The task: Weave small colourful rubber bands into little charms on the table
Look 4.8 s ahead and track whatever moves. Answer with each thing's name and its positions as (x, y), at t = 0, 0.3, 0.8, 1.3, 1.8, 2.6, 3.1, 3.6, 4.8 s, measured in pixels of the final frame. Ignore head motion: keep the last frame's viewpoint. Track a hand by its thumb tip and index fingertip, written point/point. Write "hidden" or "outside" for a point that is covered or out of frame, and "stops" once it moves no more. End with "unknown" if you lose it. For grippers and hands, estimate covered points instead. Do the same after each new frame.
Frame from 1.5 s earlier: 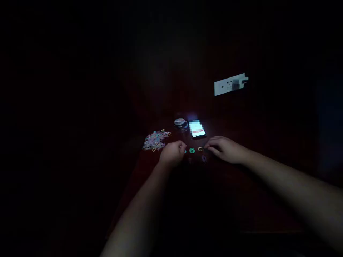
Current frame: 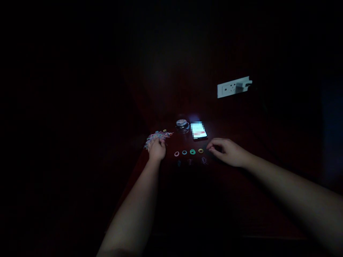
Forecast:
left hand: (163, 142)/(163, 143) (163, 140)/(164, 140) (161, 140)/(162, 140) (198, 150)/(196, 147) (202, 153)/(199, 150) (200, 151)/(201, 150) (200, 151)/(201, 150) (200, 152)/(200, 151) (196, 151)/(198, 149)

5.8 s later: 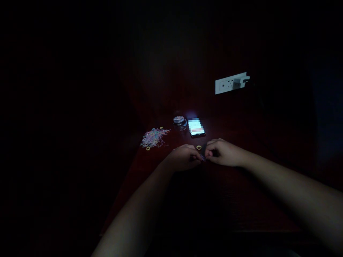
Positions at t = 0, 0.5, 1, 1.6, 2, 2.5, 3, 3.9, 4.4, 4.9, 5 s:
left hand: (200, 163)/(203, 161) (197, 158)/(200, 158) (196, 155)/(198, 155) (159, 148)/(159, 145) (159, 143)/(159, 145) (165, 137)/(165, 139) (195, 148)/(194, 151) (198, 149)/(198, 152) (198, 151)/(197, 154) (199, 155)/(199, 154) (199, 156)/(200, 153)
right hand: (209, 157)/(208, 159) (208, 157)/(207, 158) (209, 154)/(209, 156) (208, 152)/(209, 154) (208, 151)/(209, 154) (208, 151)/(209, 154) (203, 151)/(202, 151) (204, 150)/(204, 153) stops

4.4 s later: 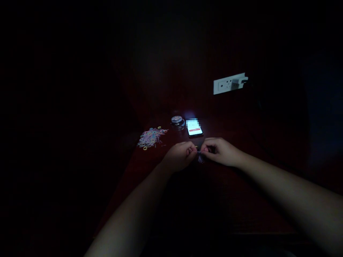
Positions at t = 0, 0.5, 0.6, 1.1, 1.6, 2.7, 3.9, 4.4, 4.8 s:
small pale purple rubber band: (199, 151) (199, 152) (200, 151) (200, 152) (200, 152) (201, 151) (201, 160) stops
left hand: (196, 151)/(195, 154) (197, 155)/(197, 154) (197, 156)/(197, 153) (197, 156)/(198, 154) (197, 155)/(198, 155) (196, 154)/(195, 152) (198, 161)/(202, 161) stops
right hand: (202, 152)/(203, 154) (203, 152)/(204, 155) (203, 152)/(203, 155) (203, 152)/(203, 154) (203, 152)/(203, 154) (206, 151)/(207, 153) (207, 159)/(203, 161) stops

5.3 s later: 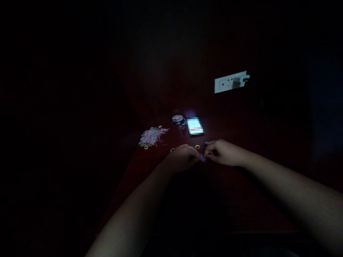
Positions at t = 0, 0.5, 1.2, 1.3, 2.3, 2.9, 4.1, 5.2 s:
left hand: (198, 160)/(203, 161) (168, 142)/(170, 139) (165, 144)/(167, 142) (165, 144)/(167, 142) (201, 154)/(199, 147) (198, 152)/(199, 151) stops
right hand: (209, 157)/(205, 160) (209, 154)/(206, 156) (209, 152)/(207, 155) (209, 152)/(207, 155) (203, 153)/(202, 154) stops

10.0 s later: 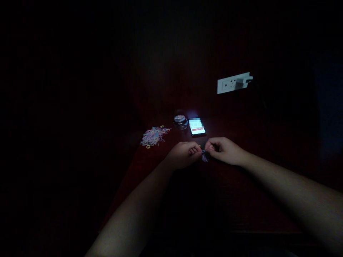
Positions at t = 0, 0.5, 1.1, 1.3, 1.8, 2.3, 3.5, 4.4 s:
right hand: (207, 152)/(207, 153) (207, 152)/(207, 153) (207, 152)/(207, 154) (206, 152)/(206, 154) (206, 152)/(206, 154) (210, 153)/(212, 155) (210, 157)/(211, 159) (212, 153)/(211, 155)

